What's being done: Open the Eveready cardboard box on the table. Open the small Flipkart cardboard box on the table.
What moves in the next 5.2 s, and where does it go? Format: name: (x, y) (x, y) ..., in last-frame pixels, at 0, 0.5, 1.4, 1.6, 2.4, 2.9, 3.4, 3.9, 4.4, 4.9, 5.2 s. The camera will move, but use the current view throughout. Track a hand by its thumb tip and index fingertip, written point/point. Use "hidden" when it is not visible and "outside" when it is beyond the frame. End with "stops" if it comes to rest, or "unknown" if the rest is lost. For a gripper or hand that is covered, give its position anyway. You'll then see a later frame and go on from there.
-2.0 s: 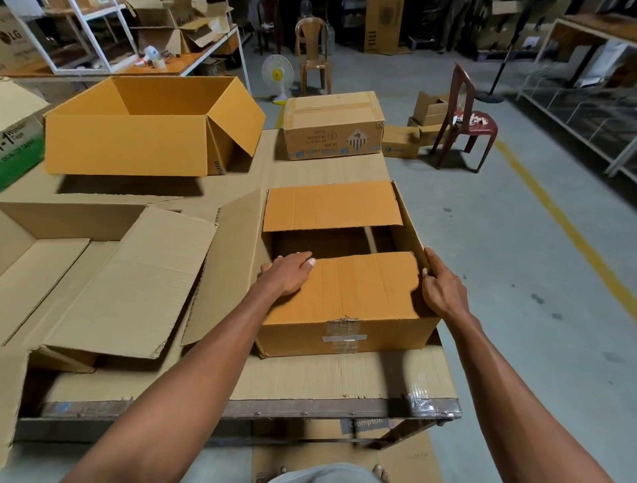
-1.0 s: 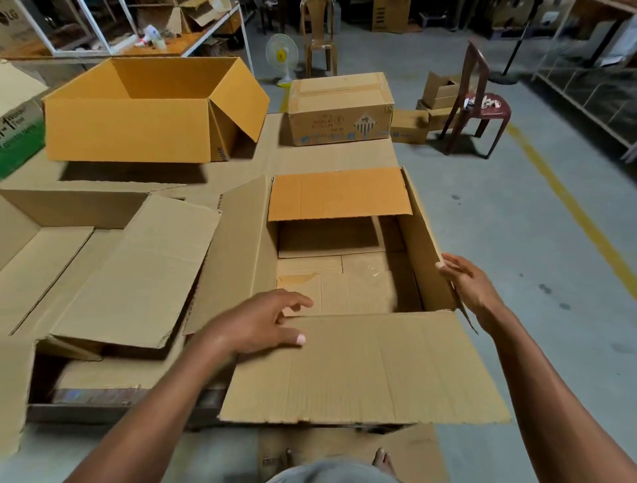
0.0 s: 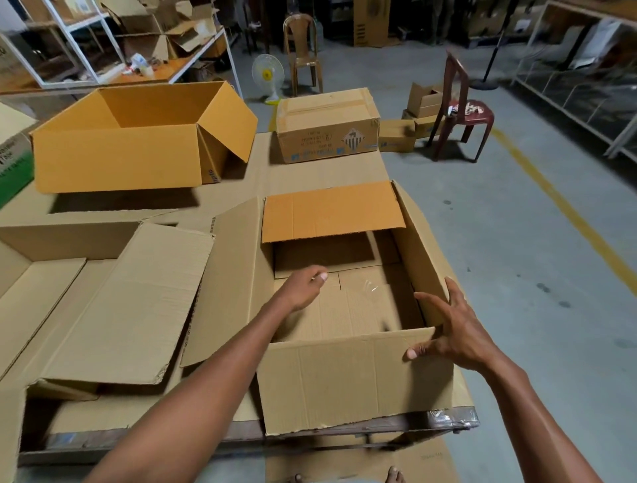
brown cardboard box with orange outer flaps: (343, 294) (342, 286) (345, 284) (346, 278) (331, 260) stops
left hand: (326, 275)/(325, 269) (317, 198)/(303, 169) (307, 201)/(297, 187) (299, 217)/(298, 215) (478, 334)/(494, 338) (629, 322)/(615, 304) (590, 194)/(580, 193) (506, 138)/(504, 136) (417, 121)/(417, 117) (369, 99)/(364, 96) (352, 105)/(339, 113)
right hand: (406, 355)/(415, 293) (406, 356)/(417, 288) (403, 353)/(420, 284) (404, 354)/(422, 288) (524, 367)/(533, 337) outside (636, 214)/(629, 208) (537, 137)/(530, 135) (444, 100)/(439, 99) (379, 79)/(375, 77) (346, 82)/(337, 83)

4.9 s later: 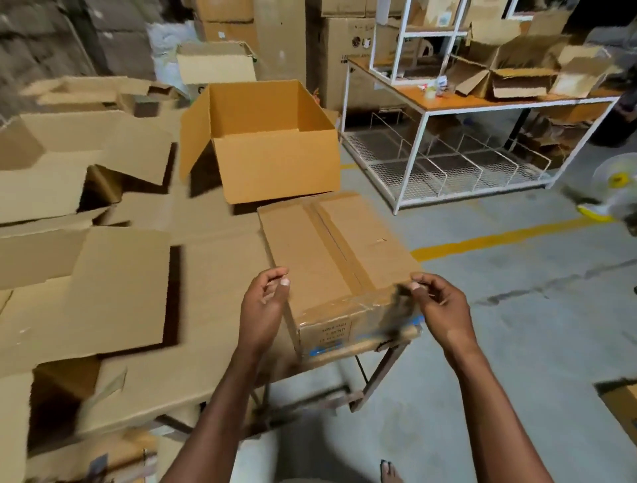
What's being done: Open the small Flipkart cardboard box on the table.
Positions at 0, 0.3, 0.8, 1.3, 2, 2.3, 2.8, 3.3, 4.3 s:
small Flipkart cardboard box with blue print: (338, 269) (338, 269) (338, 270) (334, 248) (316, 227) (318, 228) (335, 221) (333, 198) (327, 275)
left hand: (284, 281)/(288, 270) (299, 265)/(279, 253) (303, 270)/(291, 271) (301, 265)/(289, 254) (280, 292)/(267, 279) (283, 290)/(271, 279) (249, 140)/(269, 159) (272, 193)/(262, 172) (291, 342)/(278, 308)
right hand: (412, 289)/(408, 280) (396, 240)/(398, 231) (393, 245)/(386, 247) (398, 242)/(393, 233) (390, 265)/(399, 235) (399, 262)/(399, 245) (424, 120)/(398, 146) (426, 163)/(415, 161) (413, 313)/(409, 286)

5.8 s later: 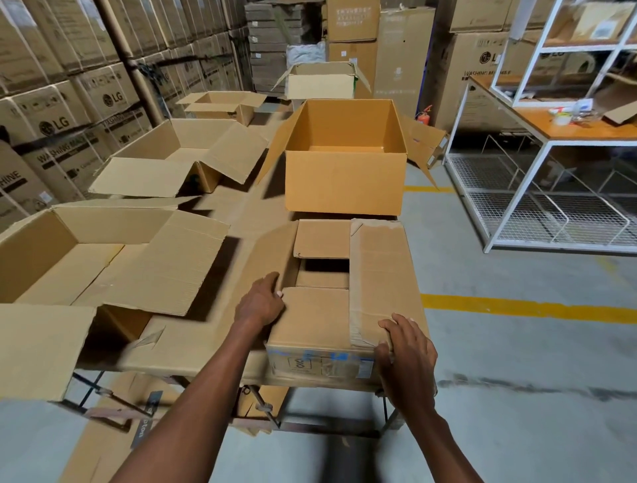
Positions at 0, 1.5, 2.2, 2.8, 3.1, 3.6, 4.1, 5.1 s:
small Flipkart cardboard box with blue print: (343, 299) (346, 302) (350, 302) (350, 302) (349, 312) (347, 317) (346, 313) (348, 300)
left hand: (279, 295)/(276, 275) (276, 292)/(275, 276) (283, 287)/(281, 267) (295, 256)/(299, 271) (289, 295)/(300, 321) (311, 374)/(301, 339) (311, 325)/(296, 331) (333, 228)/(323, 199)
right hand: (387, 344)/(382, 328) (412, 288)/(428, 274) (421, 303)/(421, 292) (436, 309)/(427, 311) (426, 309)/(426, 306) (396, 313)/(421, 296) (381, 379)/(398, 310) (382, 377)/(402, 304)

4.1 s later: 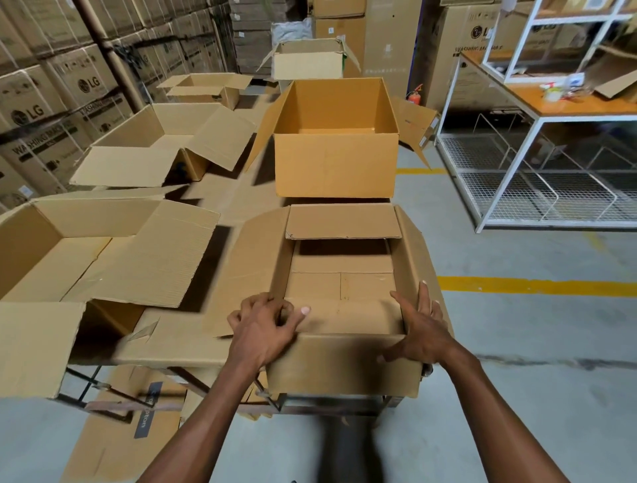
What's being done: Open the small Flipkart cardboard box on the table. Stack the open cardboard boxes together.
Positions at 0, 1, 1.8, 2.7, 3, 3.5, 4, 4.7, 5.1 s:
small Flipkart cardboard box with blue print: (341, 297) (343, 283) (343, 282) (103, 62) stops
left hand: (306, 310)/(292, 316) (326, 212)/(315, 183) (325, 222)/(312, 202) (259, 345)/(251, 325) (132, 467)/(127, 440) outside outside outside outside
right hand: (378, 360)/(393, 291) (379, 358)/(398, 285) (379, 355)/(399, 281) (357, 325)/(355, 291) (248, 402)/(238, 366) outside outside outside outside

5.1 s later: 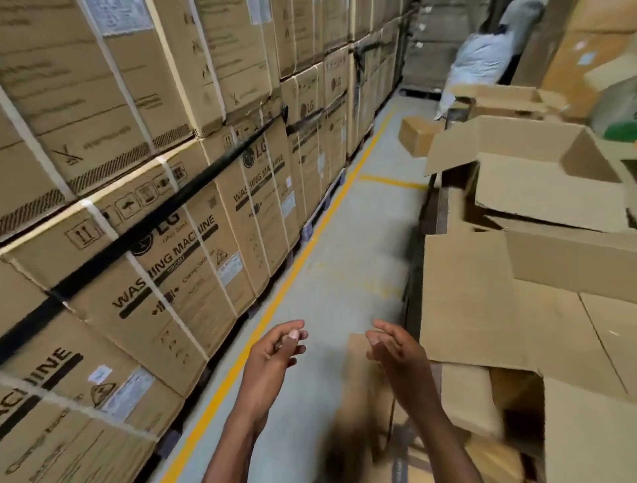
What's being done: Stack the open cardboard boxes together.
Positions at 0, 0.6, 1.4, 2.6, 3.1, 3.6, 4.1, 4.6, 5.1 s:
wide plain brown cardboard box: (532, 169) (532, 169) (532, 169) (515, 182) (518, 178) (515, 163) (517, 170) (507, 164) (507, 161)
left hand: (296, 333)/(306, 326) (340, 200)/(343, 202) (426, 123)/(432, 125) (489, 120)/(488, 126) (492, 111)/(490, 116) (513, 64)/(520, 63) (531, 77)/(564, 61) (521, 74)/(548, 58) (523, 72)/(545, 62)
right hand: (376, 336)/(371, 326) (384, 214)/(386, 205) (456, 138)/(460, 134) (485, 131)/(490, 137) (488, 132)/(493, 137) (489, 131)/(495, 137) (486, 127)/(496, 132) (499, 133)/(508, 134) (528, 170)/(547, 179)

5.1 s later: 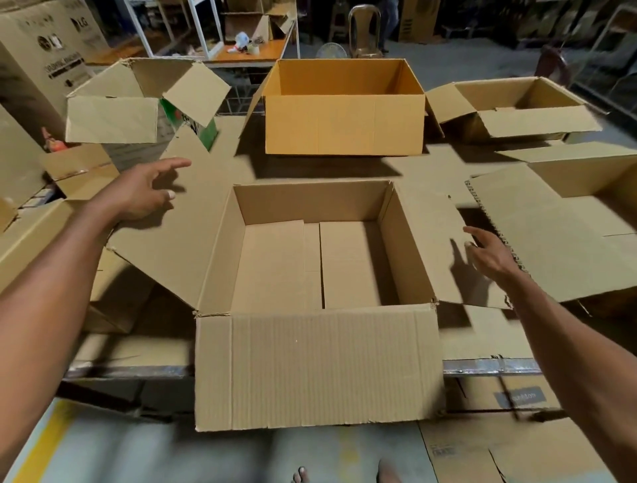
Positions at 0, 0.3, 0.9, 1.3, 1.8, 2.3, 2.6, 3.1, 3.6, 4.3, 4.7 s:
wide plain brown cardboard box: (317, 271) (315, 271) (318, 270) (320, 274) (320, 289) (368, 401) outside outside outside outside outside
left hand: (172, 197)/(191, 159) (168, 198)/(190, 159) (182, 201)/(203, 161) (181, 215)/(211, 174) (162, 209)/(184, 159) (220, 242)/(268, 188) (333, 340)/(419, 302) outside outside outside outside
right hand: (467, 245)/(465, 230) (486, 247)/(479, 223) (449, 195)/(431, 167) (455, 200)/(427, 169) (494, 259)/(480, 204) outside unknown

